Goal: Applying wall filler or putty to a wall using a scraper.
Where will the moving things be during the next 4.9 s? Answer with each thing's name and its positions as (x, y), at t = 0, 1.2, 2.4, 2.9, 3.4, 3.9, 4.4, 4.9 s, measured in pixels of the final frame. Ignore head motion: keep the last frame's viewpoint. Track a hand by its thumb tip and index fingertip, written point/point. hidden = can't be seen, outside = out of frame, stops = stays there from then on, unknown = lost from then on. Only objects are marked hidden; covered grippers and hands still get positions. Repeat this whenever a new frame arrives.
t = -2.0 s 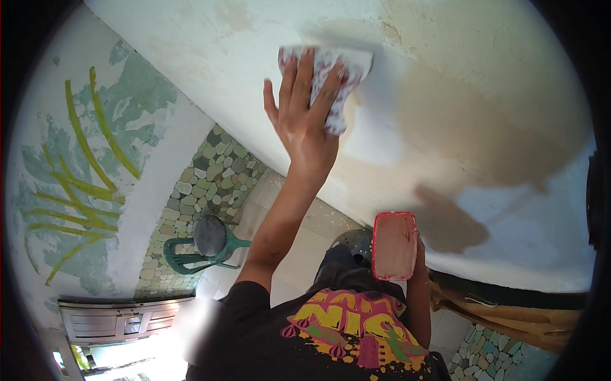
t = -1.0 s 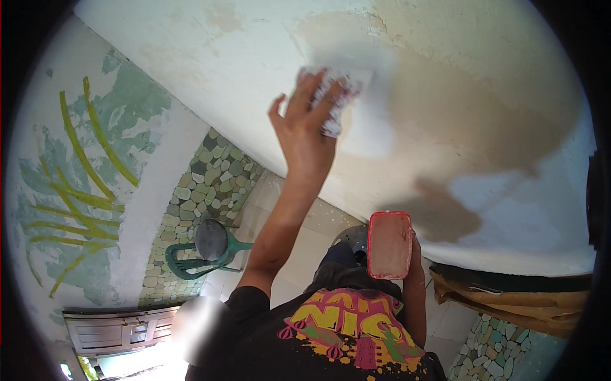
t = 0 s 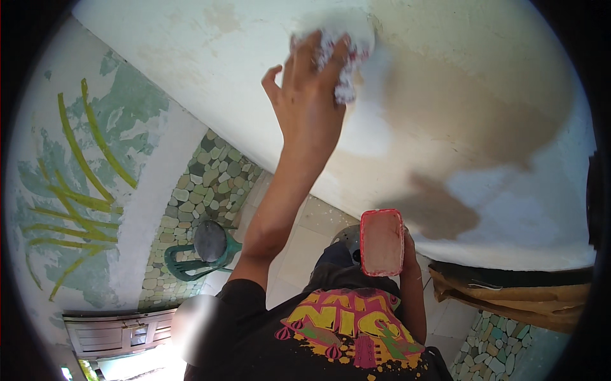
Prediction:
red plastic scraper: (334, 60) (333, 84) (347, 127) (357, 74) (355, 74) (279, 81) (286, 67) (308, 76)
red rectangular putty tub: (382, 242) (384, 243) (371, 238) (382, 237) (386, 235) (394, 239) (400, 236) (380, 222)
left hand: (335, 89)/(351, 53) (329, 107)/(343, 73) (336, 141)/(351, 112) (348, 100)/(364, 61) (349, 102)/(361, 63) (277, 102)/(283, 76) (290, 86)/(301, 57) (316, 99)/(326, 69)
right hand: (406, 225)/(387, 220) (407, 228)/(388, 224) (393, 222)/(375, 220) (404, 222)/(383, 217) (410, 221)/(391, 217) (417, 225)/(397, 219) (422, 223)/(407, 215) (401, 206)/(383, 204)

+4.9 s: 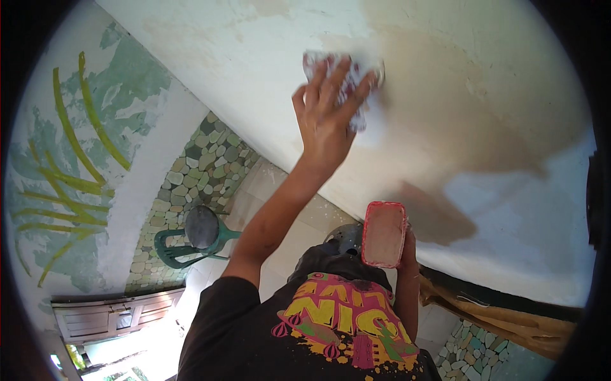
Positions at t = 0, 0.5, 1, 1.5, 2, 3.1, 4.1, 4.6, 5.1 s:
red plastic scraper: (345, 82) (347, 109) (362, 99) (353, 95) (349, 203) (357, 214) (348, 205) (379, 198) (514, 180)
red rectangular putty tub: (385, 234) (368, 234) (364, 229) (353, 227) (356, 230) (354, 213) (349, 205) (354, 196) (356, 197)
left hand: (347, 108)/(370, 80) (345, 135)/(364, 108) (362, 128)/(379, 99) (352, 120)/(370, 91) (344, 208)/(350, 208) (337, 188)/(358, 196) (325, 179)/(356, 188) (331, 164)/(369, 176) (337, 167)/(368, 177)
right hand: (408, 221)/(390, 216) (393, 222)/(376, 217) (390, 219)/(371, 210) (379, 216)/(360, 209) (386, 215)/(370, 205) (384, 209)/(378, 201) (361, 220)/(371, 205) (392, 200)/(406, 190) (488, 181)/(509, 158)

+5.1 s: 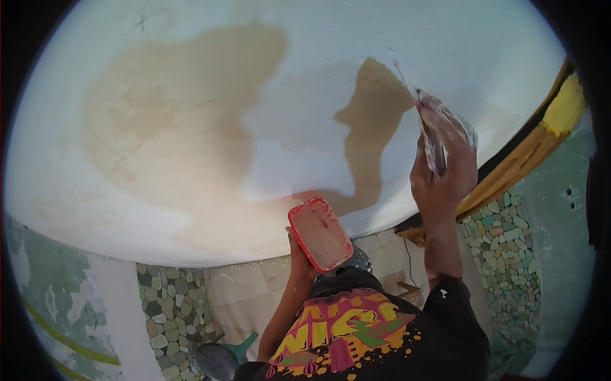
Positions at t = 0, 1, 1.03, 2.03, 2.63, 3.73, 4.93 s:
red plastic scraper: (439, 122) (391, 98) (392, 104) (406, 89) (413, 88) (411, 80) (425, 93)
red rectangular putty tub: (320, 234) (323, 241) (325, 241) hidden (324, 239) (326, 238) (331, 247)
right hand: (420, 138)/(429, 113) (398, 127)/(378, 108) (396, 132)/(376, 113) (404, 99)/(424, 91) (429, 111)/(432, 100) (414, 92)/(432, 91) (414, 124)/(418, 95)

